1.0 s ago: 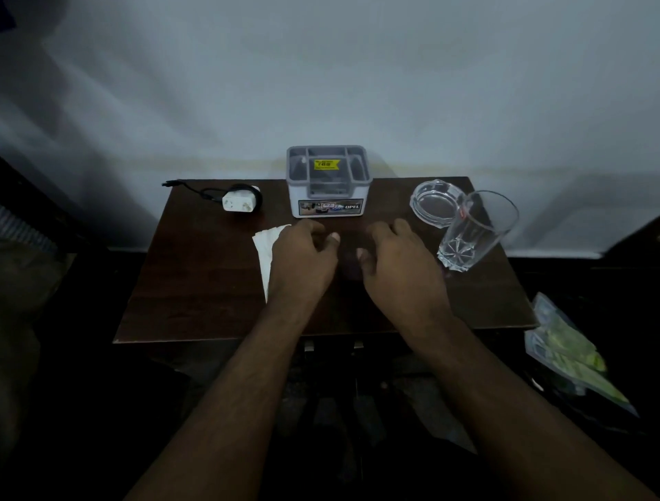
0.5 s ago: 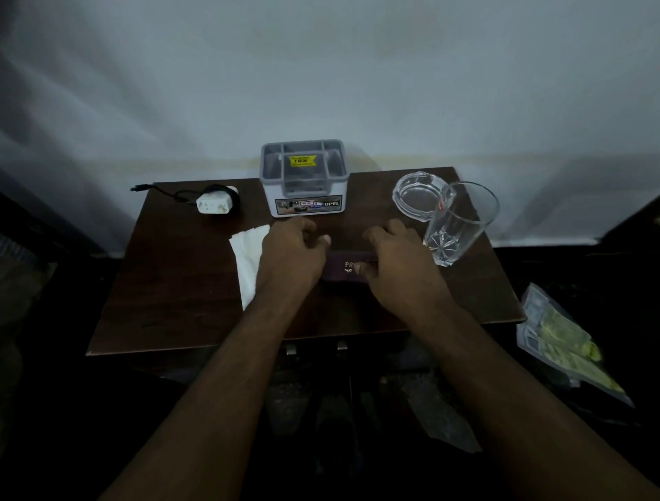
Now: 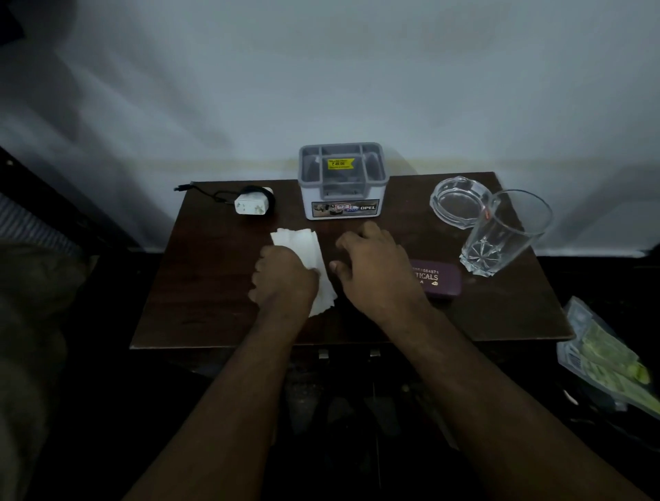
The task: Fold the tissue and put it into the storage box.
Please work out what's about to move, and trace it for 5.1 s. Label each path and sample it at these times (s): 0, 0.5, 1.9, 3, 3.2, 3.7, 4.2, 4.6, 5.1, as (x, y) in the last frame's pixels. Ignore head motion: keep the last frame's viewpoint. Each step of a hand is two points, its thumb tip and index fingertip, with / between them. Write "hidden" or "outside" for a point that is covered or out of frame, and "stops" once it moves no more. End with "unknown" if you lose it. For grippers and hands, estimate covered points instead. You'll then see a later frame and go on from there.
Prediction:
white paper tissues: (308, 267) (326, 251) (329, 132) (324, 149) (319, 146) (324, 154) (327, 148) (297, 142) (300, 152)
left hand: (318, 271)/(272, 259) (326, 253)/(322, 242) (269, 126)/(301, 125) (257, 137)/(304, 134) (257, 145)/(295, 138) (253, 145)/(311, 146) (258, 137)/(298, 138) (244, 134)/(296, 131) (236, 145)/(281, 140)
right hand: (332, 260)/(339, 245) (316, 248)/(317, 232) (319, 141)/(320, 136) (311, 166)/(318, 146) (308, 162)/(316, 135) (314, 158)/(320, 147) (308, 152)/(323, 147) (298, 165)/(304, 143) (299, 176)/(314, 149)

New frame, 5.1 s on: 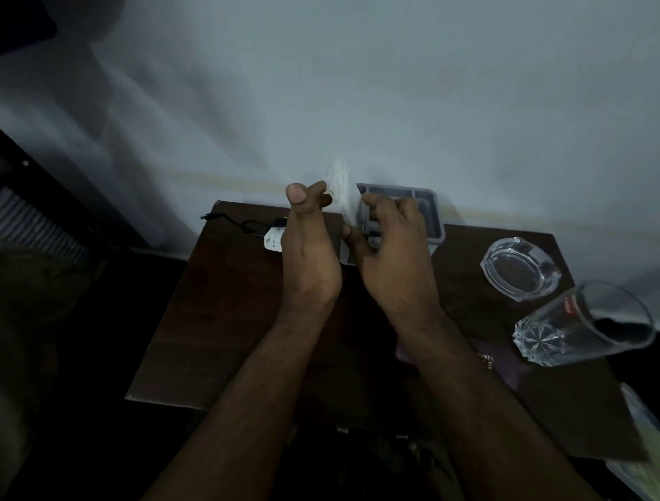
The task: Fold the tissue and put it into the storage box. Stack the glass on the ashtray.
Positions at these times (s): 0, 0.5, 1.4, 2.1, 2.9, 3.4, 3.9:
clear drinking glass: (580, 325) (580, 325) (580, 325) (580, 325) (589, 305) (550, 246) (539, 247)
left hand: (285, 191)/(330, 182) (305, 214)/(310, 188) (295, 206)/(305, 186) (436, 297)/(455, 303) (551, 325)/(586, 274) (525, 237)/(548, 227) (518, 225)/(554, 235)
right hand: (345, 225)/(365, 194) (362, 264)/(380, 214) (347, 250)/(382, 188) (457, 344)/(491, 280) (567, 312)/(641, 285) (535, 252)/(589, 231) (530, 262)/(581, 234)

